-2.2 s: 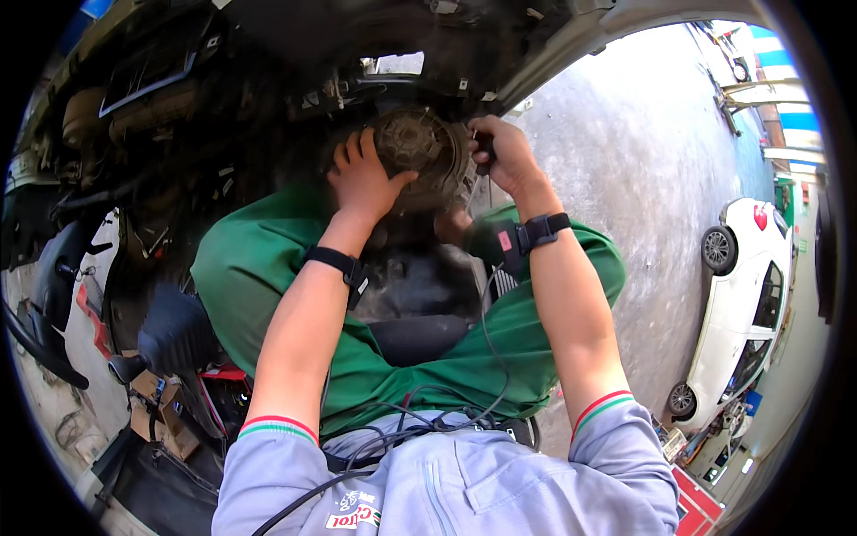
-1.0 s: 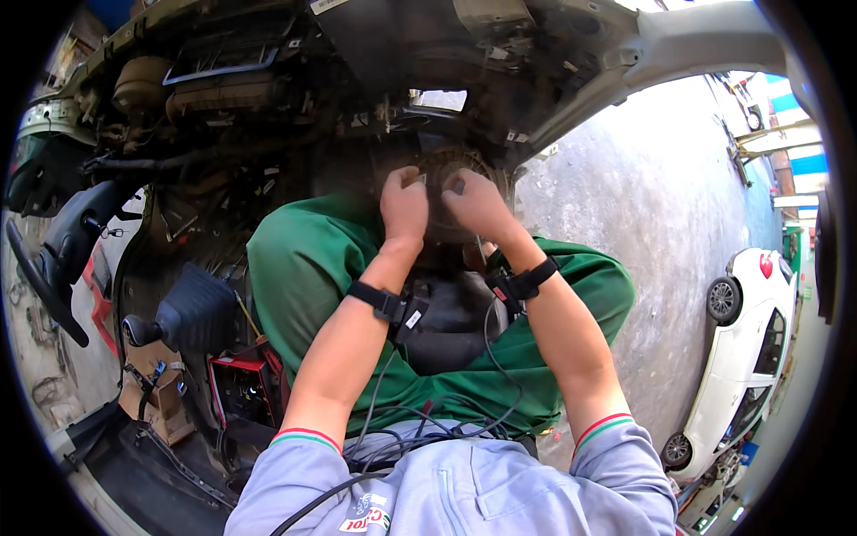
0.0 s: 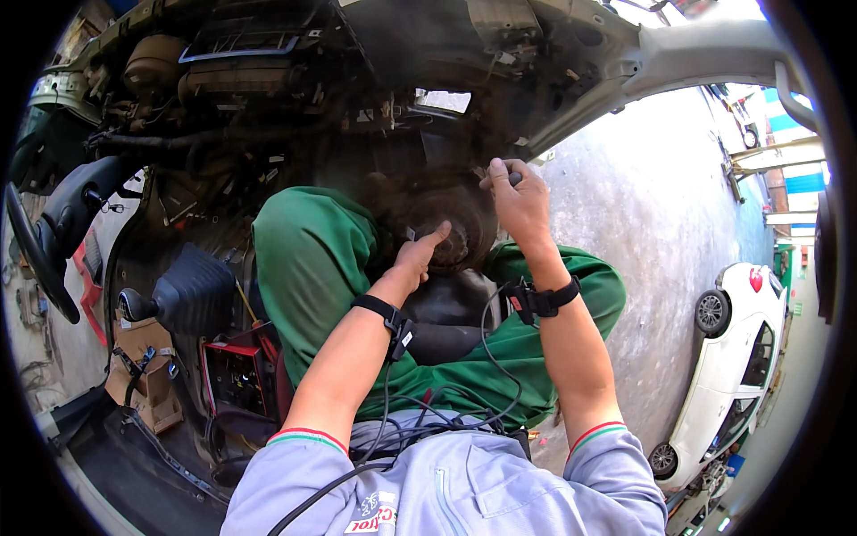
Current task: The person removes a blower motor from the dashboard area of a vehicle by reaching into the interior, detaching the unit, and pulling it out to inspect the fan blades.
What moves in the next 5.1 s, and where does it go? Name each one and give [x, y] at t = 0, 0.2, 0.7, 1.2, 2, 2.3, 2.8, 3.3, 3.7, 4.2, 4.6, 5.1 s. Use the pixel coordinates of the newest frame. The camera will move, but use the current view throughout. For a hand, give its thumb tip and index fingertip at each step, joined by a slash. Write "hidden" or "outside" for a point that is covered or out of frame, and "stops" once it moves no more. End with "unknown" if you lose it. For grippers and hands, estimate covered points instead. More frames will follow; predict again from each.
blower motor with white fan wheel: [449, 239] [442, 222] [439, 192] [440, 193] [468, 200] [466, 194] [466, 182] [466, 178] [478, 184] [478, 189] [469, 187] [469, 191]
black-handled screwdriver: [506, 177] [504, 173] [440, 168] [446, 174] [446, 192] [447, 186] [453, 182] [460, 180] [454, 167] [454, 175] hidden hidden
round black blower housing: [442, 225] [440, 216] [400, 184] [399, 185] [407, 179] [400, 174] [407, 167] stops
left hand: [447, 222]/[436, 248] [453, 221]/[436, 226] [469, 204]/[448, 211] [469, 205]/[449, 211] [485, 195]/[455, 198] [477, 193]/[466, 203] [495, 188]/[465, 193] [498, 186]/[464, 196] [499, 188]/[464, 197] [496, 188]/[461, 190] [484, 187]/[470, 197] [492, 193]/[470, 198]
right hand: [495, 164]/[493, 175] [491, 156]/[485, 168] [419, 158]/[429, 158] [427, 162]/[434, 162] [434, 181]/[455, 175] [459, 185]/[464, 180] [463, 171]/[469, 172] [468, 175]/[475, 168] [465, 162]/[472, 159] [454, 165]/[461, 164] [452, 174]/[455, 173] [452, 176]/[447, 166]

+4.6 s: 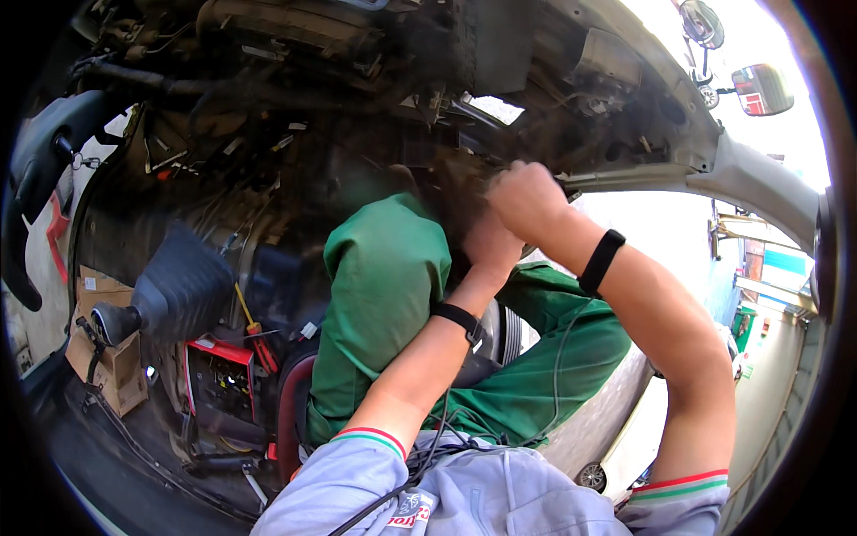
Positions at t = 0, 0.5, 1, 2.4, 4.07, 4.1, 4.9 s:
right hand: [509, 206]/[510, 204] [508, 208]/[504, 195] [514, 206]/[514, 200] [512, 198]/[511, 190] [514, 190]/[512, 170] [510, 187]/[507, 167] [523, 182]/[513, 173]

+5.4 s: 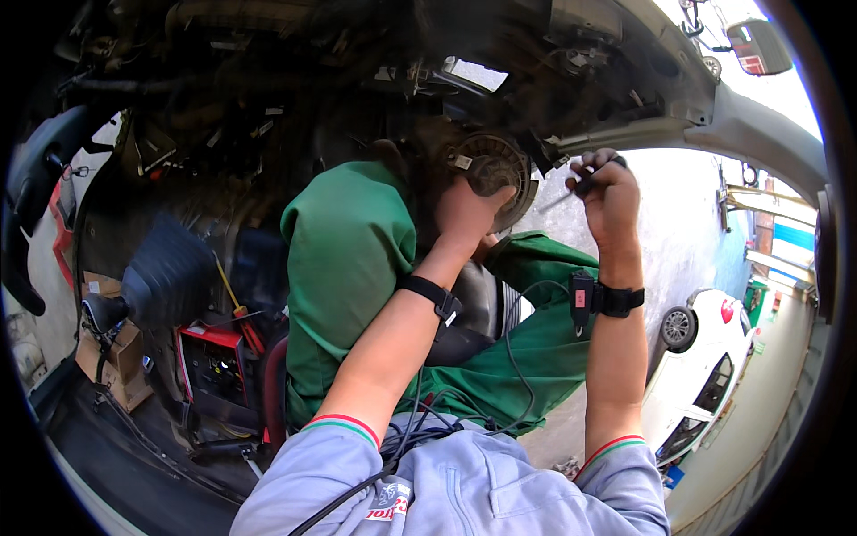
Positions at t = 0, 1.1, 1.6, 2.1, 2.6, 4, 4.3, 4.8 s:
blower motor with white fan wheel: [489, 176] [466, 187] [467, 188] [460, 184] [480, 179] [480, 184] stops
black-handled screwdriver: [578, 188] hidden [516, 215] [523, 216] hidden hidden hidden hidden
left hand: [513, 192]/[471, 184] [420, 168]/[412, 164] [407, 165]/[397, 160] [421, 153]/[412, 162] [368, 155]/[370, 149] [343, 200]/[336, 191] [343, 184]/[341, 180] [334, 180]/[325, 177]
right hand: [596, 168]/[597, 155] [476, 216]/[480, 165] [468, 216]/[475, 167] [472, 216]/[482, 170] [486, 204]/[497, 156] [485, 213]/[497, 163] stops

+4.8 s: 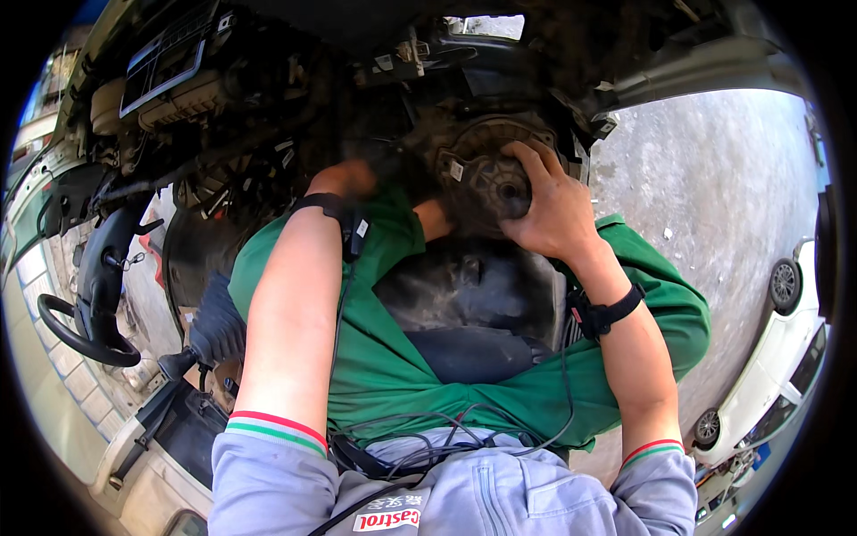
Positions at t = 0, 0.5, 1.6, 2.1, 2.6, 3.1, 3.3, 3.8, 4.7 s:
blower motor with white fan wheel: [494, 181] [492, 181] [511, 172] [509, 173] [508, 173] [493, 168] [487, 171] [499, 165] [499, 169]
left hand: [372, 185]/[365, 182] [360, 195]/[354, 185] [373, 188]/[362, 192] [380, 196]/[373, 199] [377, 199]/[372, 195] [366, 163]/[368, 174] [351, 148]/[350, 163] [259, 109]/[279, 89] [438, 117]/[435, 144]
right hand: [513, 214]/[512, 147] [511, 217]/[510, 150] [527, 212]/[531, 143] [526, 215]/[531, 140] [522, 214]/[526, 143] [512, 199]/[509, 134] [505, 203]/[507, 135] [520, 195]/[524, 131] [519, 205]/[522, 135]

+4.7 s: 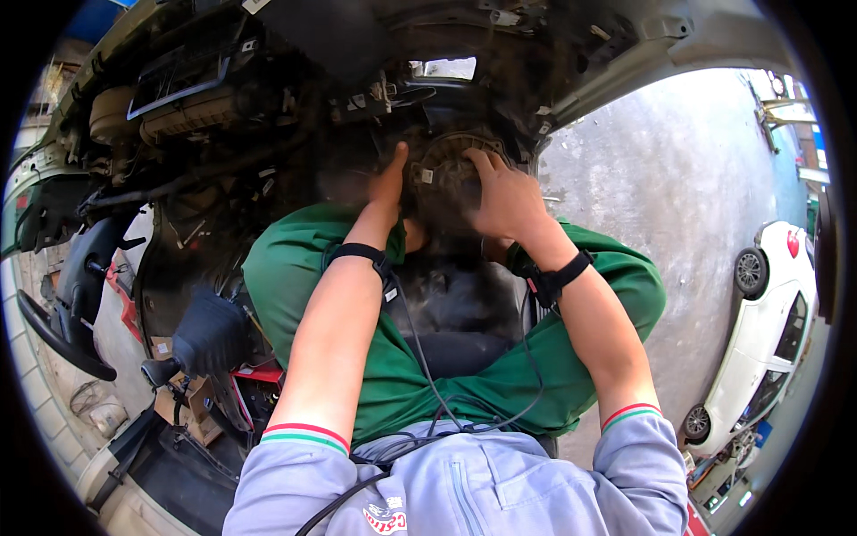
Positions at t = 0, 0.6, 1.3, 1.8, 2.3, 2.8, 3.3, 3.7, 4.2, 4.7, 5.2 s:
blower motor with white fan wheel: [455, 181] [458, 188] [538, 160] [577, 161] [547, 184] [549, 204] [590, 230] [579, 205] [593, 224] [611, 246] [572, 237]
black-handled screwdriver: hidden hidden [615, 163] [614, 175] [613, 188] hidden hidden hidden hidden hidden hidden
left hand: [402, 145]/[399, 171] [406, 144]/[413, 161] [405, 138]/[410, 159] [394, 146]/[397, 173] [489, 252]/[466, 206] [477, 289]/[486, 270] [572, 343]/[586, 330] [429, 253]/[403, 216] [561, 337]/[570, 317] [575, 347]/[590, 341] [574, 383]/[545, 327]
right hand: [474, 210]/[473, 151] [461, 218]/[468, 163] [602, 171]/[573, 152] [628, 182]/[603, 154] [594, 209]/[568, 148] [604, 225]/[569, 158] [625, 225]/[596, 186] [633, 226]/[613, 176] [609, 196]/[575, 164] [577, 246]/[568, 190] [586, 207]/[610, 178]

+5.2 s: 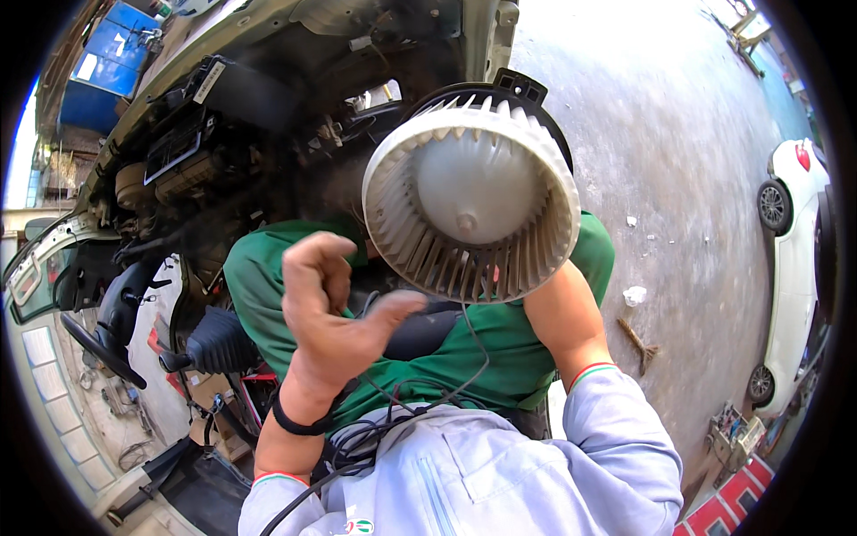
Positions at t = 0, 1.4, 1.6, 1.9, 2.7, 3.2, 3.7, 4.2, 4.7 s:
blower motor with white fan wheel: [471, 192] [453, 198] [460, 196] [452, 195] [419, 200] [411, 206] [411, 203] [407, 192] [453, 111]
black-handled screwdriver: hidden hidden hidden hidden [479, 137] [478, 141] [479, 138] [484, 162] [488, 183]
left hand: [421, 296]/[352, 235] [380, 234]/[379, 238] [399, 238]/[382, 236] [392, 233]/[363, 220] [385, 240]/[373, 241] [381, 231]/[373, 246] [375, 239]/[369, 237] [370, 191]/[360, 193] [260, 215]/[273, 199]
right hand: [479, 161]/[484, 125] [458, 166]/[472, 133] [488, 145]/[450, 135] [484, 147]/[444, 141] [471, 149]/[457, 159] [473, 155]/[423, 139] [473, 155]/[428, 140] [490, 126]/[457, 129] [514, 95]/[492, 99]

